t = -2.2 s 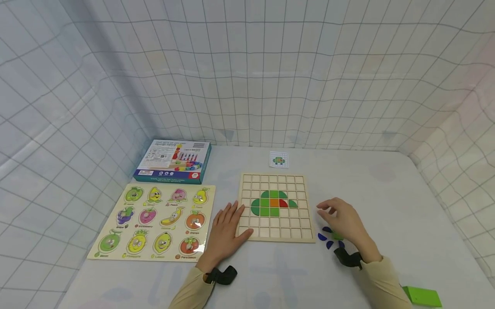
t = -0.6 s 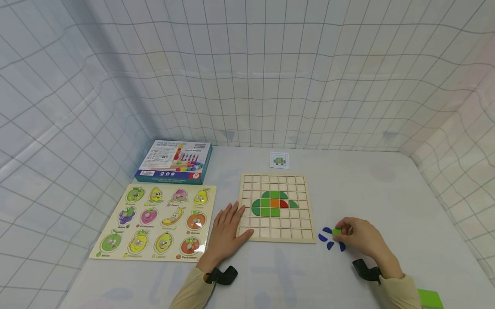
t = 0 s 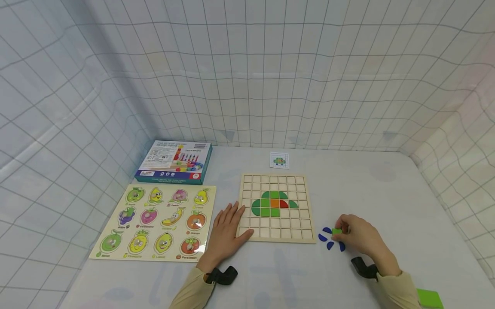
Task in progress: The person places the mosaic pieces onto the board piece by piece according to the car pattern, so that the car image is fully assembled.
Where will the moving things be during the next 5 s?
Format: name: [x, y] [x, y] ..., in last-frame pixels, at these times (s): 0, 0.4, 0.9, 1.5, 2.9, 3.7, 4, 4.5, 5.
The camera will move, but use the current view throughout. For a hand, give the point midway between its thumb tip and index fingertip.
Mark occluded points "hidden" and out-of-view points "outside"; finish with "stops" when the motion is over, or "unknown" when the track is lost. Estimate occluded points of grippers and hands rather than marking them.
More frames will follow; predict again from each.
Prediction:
light green square tile: [337, 232] [338, 232] [318, 220] [287, 212] stops
dark green quarter-circle tile: hidden hidden hidden [343, 225] [343, 225] [343, 225] [343, 223] [343, 223] [333, 218]
right hand: [327, 235] [326, 235] [309, 222] [279, 213] [279, 214] [329, 221] [332, 225] [333, 225] [324, 219]

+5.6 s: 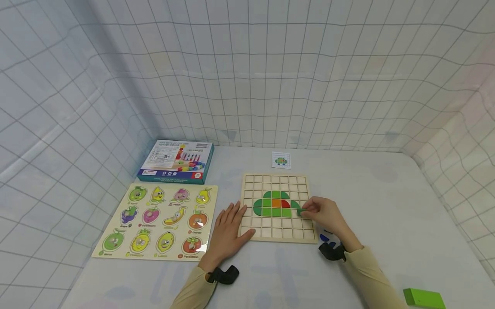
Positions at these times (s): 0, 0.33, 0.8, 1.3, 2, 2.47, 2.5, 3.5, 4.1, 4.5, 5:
blue semicircle tile: [329, 230] [329, 230] [329, 230] [329, 230] [329, 230] [328, 227] [328, 227] [322, 224] [281, 219] [269, 219] [265, 219]
right hand: [295, 212] [291, 212] [290, 211] [291, 214] [321, 224] [321, 230] [320, 230] [315, 226] [272, 222] [259, 222] [257, 220]

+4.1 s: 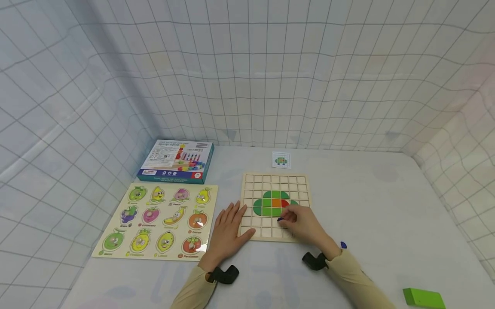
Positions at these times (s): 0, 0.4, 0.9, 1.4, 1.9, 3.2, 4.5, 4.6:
blue semicircle tile: [281, 219] [269, 218] stops
right hand: [272, 222] [259, 221] [257, 220] [257, 221] [270, 223] [314, 235] [319, 236] [319, 236]

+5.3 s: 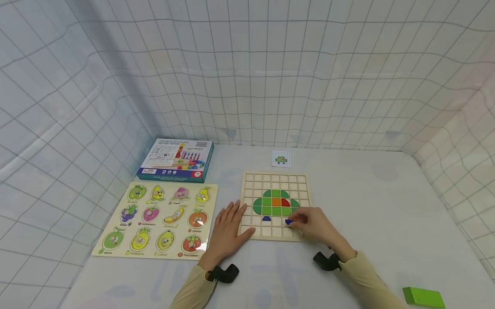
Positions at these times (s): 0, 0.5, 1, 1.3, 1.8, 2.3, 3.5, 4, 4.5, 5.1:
blue semicircle tile: [288, 221] [268, 222] stops
blue semicircle tile: [332, 243] [332, 243] [332, 243] [332, 243] [332, 243] [332, 243] [332, 243] [332, 243] [330, 243] [328, 230]
right hand: [281, 224] [262, 224] [259, 223] [258, 223] [257, 223] [258, 224] [326, 228] [322, 244] [322, 243] [321, 233]

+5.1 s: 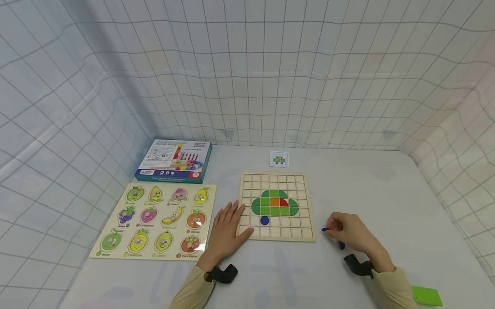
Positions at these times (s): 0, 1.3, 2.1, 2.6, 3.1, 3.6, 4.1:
blue semicircle tile: [326, 229] [284, 218] stops
right hand: [319, 232] [276, 220] [277, 221] [277, 221] [309, 224] [331, 239] [330, 245]

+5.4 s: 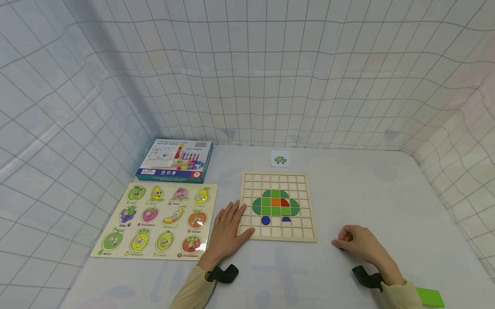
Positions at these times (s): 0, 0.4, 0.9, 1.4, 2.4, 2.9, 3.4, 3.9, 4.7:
blue semicircle tile: [338, 246] [335, 243] [306, 224] [288, 223] stops
right hand: [329, 243] [325, 237] [299, 225] [282, 223] [276, 224] [276, 225] [277, 226] [278, 225] [300, 224]

